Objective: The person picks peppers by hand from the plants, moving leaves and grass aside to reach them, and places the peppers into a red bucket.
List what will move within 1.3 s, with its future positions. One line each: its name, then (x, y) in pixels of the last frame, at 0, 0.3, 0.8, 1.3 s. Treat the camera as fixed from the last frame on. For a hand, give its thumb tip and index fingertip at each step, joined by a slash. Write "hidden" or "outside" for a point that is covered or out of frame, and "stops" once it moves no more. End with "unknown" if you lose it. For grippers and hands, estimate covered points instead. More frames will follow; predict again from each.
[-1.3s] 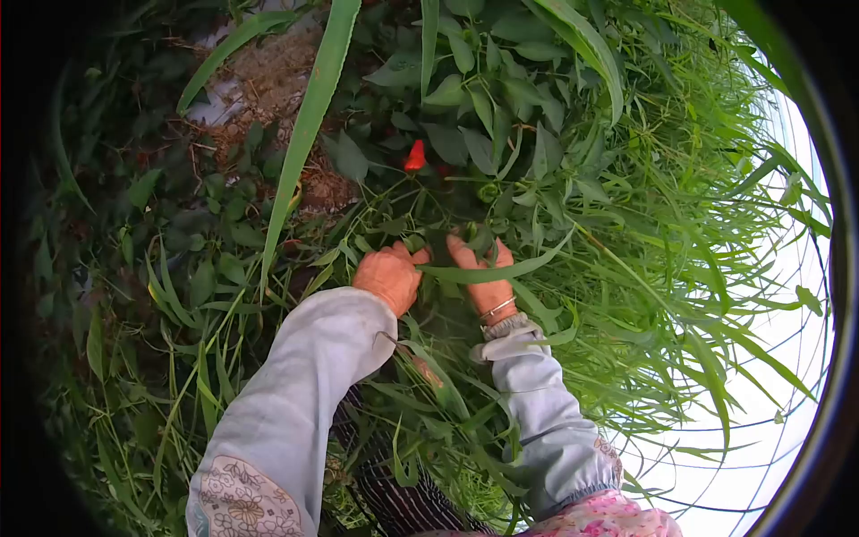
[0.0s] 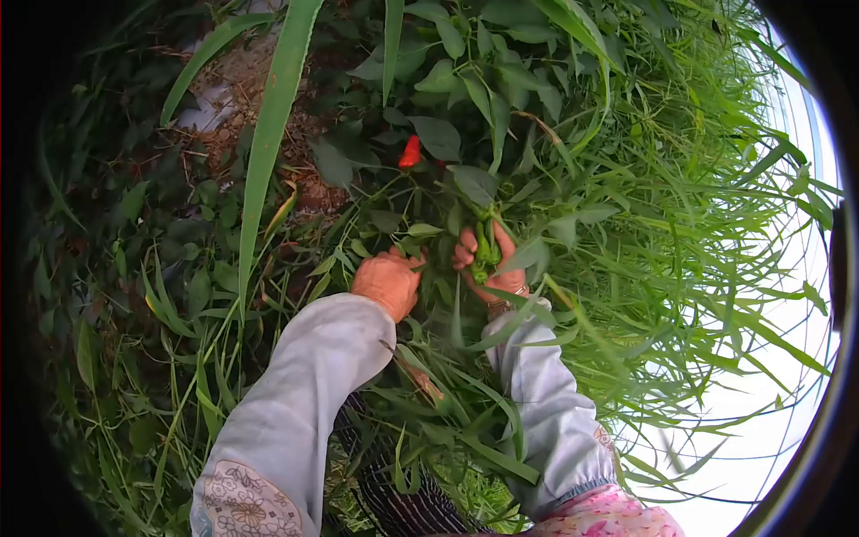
bunch of green peppers: (485, 252) (465, 289) (533, 151) (401, 281)
leafy pepper plant: (456, 154) (451, 159) (440, 160) (451, 165)
left hand: (407, 281)/(420, 256) (395, 292)/(407, 266) (365, 284)/(376, 266) (364, 289)/(354, 214)
right hand: (497, 218)/(476, 220) (485, 286)/(460, 265) (549, 134)/(540, 107) (402, 294)/(399, 272)

